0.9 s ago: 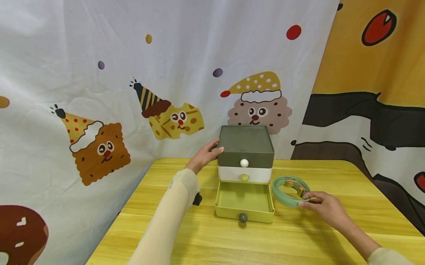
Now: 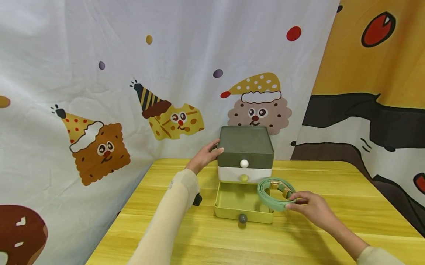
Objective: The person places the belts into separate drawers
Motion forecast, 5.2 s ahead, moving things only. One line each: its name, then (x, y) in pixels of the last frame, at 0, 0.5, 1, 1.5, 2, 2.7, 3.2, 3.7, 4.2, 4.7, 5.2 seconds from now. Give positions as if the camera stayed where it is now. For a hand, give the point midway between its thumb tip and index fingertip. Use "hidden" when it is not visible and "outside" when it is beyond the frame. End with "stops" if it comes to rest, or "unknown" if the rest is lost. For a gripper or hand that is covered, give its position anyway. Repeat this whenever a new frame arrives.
coiled green belt: (276, 194) (267, 196) (258, 197) (252, 197) (249, 198) (247, 197) (245, 197) stops
right hand: (289, 206) (279, 207) (270, 207) (263, 206) (259, 206) (255, 204) (255, 200) (255, 196) (251, 200) (249, 207) (246, 215)

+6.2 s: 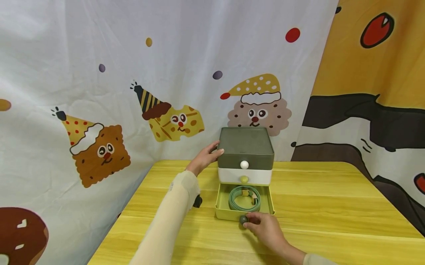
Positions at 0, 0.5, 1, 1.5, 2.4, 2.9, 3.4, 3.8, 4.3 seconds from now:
yellow-green drawer with dark knob: (244, 206) (244, 205) (244, 204) (243, 202) (244, 197) (244, 195) (244, 194) (243, 191) hidden
right hand: (245, 223) (244, 223) (244, 220) (244, 215) (245, 207) (244, 204) (245, 201) (245, 197) unknown

